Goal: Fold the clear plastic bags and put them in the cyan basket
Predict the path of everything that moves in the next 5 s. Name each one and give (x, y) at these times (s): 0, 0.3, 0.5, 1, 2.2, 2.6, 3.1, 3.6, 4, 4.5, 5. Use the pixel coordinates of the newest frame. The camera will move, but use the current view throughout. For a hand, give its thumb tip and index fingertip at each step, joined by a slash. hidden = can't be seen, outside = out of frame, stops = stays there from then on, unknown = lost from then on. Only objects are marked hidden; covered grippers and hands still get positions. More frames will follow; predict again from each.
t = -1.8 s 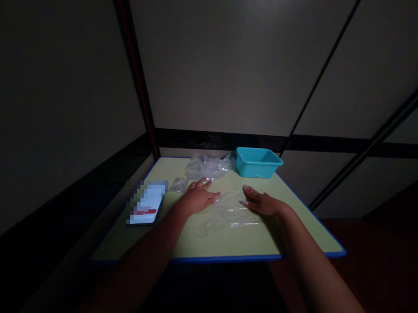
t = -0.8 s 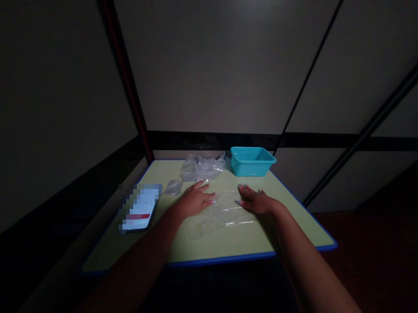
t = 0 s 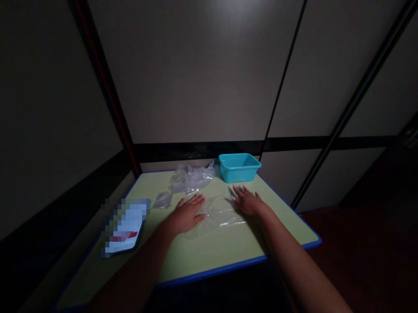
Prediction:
clear plastic bag: (214, 214) (212, 214) (213, 215) (213, 216) (214, 216) (213, 215) (212, 215) (212, 215) (214, 214) (215, 212) (221, 208)
left hand: (205, 215)/(206, 199) (208, 212)/(205, 197) (211, 213)/(209, 199) (212, 215)/(209, 199) (207, 205)/(204, 188) (191, 189)/(186, 176) (191, 199)/(189, 195) (196, 201)/(194, 194) (209, 214)/(209, 206) (219, 234)/(222, 225) (225, 243)/(230, 230)
right hand: (231, 198)/(233, 187) (216, 206)/(212, 193) (213, 208)/(209, 196) (213, 211)/(209, 197) (224, 202)/(224, 191) unknown

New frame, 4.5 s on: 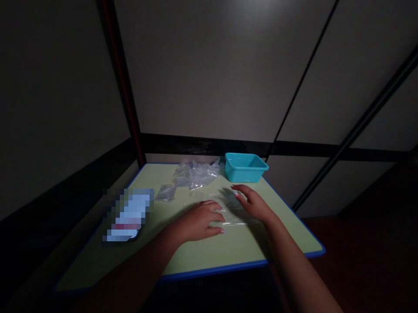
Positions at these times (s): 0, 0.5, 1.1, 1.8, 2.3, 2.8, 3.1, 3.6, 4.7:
left hand: (223, 233)/(226, 224) (228, 242)/(233, 230) (228, 248)/(236, 230) (230, 242)/(235, 226) (224, 236)/(230, 222) (211, 220)/(217, 215) (208, 217)/(209, 217) (210, 205)/(204, 212) (206, 206)/(207, 193)
right hand: (235, 194)/(230, 188) (256, 205)/(248, 200) (253, 237)/(246, 228) (253, 221)/(250, 221) (252, 219)/(251, 219) (254, 219)/(253, 219) (253, 219)/(252, 220) (252, 219)/(252, 220) (250, 220)/(250, 222)

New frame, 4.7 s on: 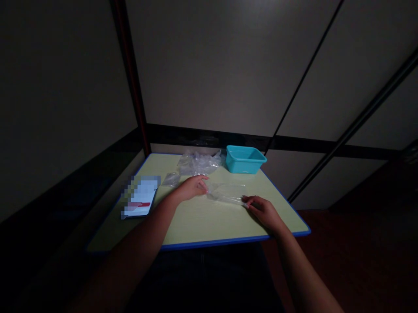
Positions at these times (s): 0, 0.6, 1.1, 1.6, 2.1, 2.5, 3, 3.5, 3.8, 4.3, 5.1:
left hand: (208, 192)/(209, 181) (207, 190)/(207, 192) (211, 190)/(211, 193) (211, 186)/(209, 190) (208, 184)/(208, 189) (204, 181)/(205, 186) (201, 182)/(201, 187) (202, 179)/(201, 184) (206, 179)/(204, 175) (210, 189)/(205, 186) (201, 190)/(198, 187)
right hand: (246, 205)/(247, 207) (248, 204)/(248, 206) (250, 202)/(250, 205) (250, 201)/(250, 204) (244, 193)/(245, 196) (239, 188)/(241, 190) (238, 185)/(239, 187) stops

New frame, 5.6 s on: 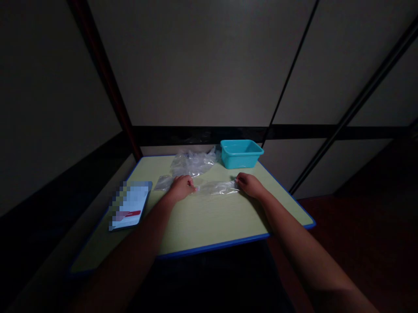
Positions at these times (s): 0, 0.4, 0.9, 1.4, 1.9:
left hand: (195, 190)/(192, 187) (195, 185)/(193, 184) (197, 180)/(195, 182) (197, 176)/(194, 179) (196, 176)/(195, 177)

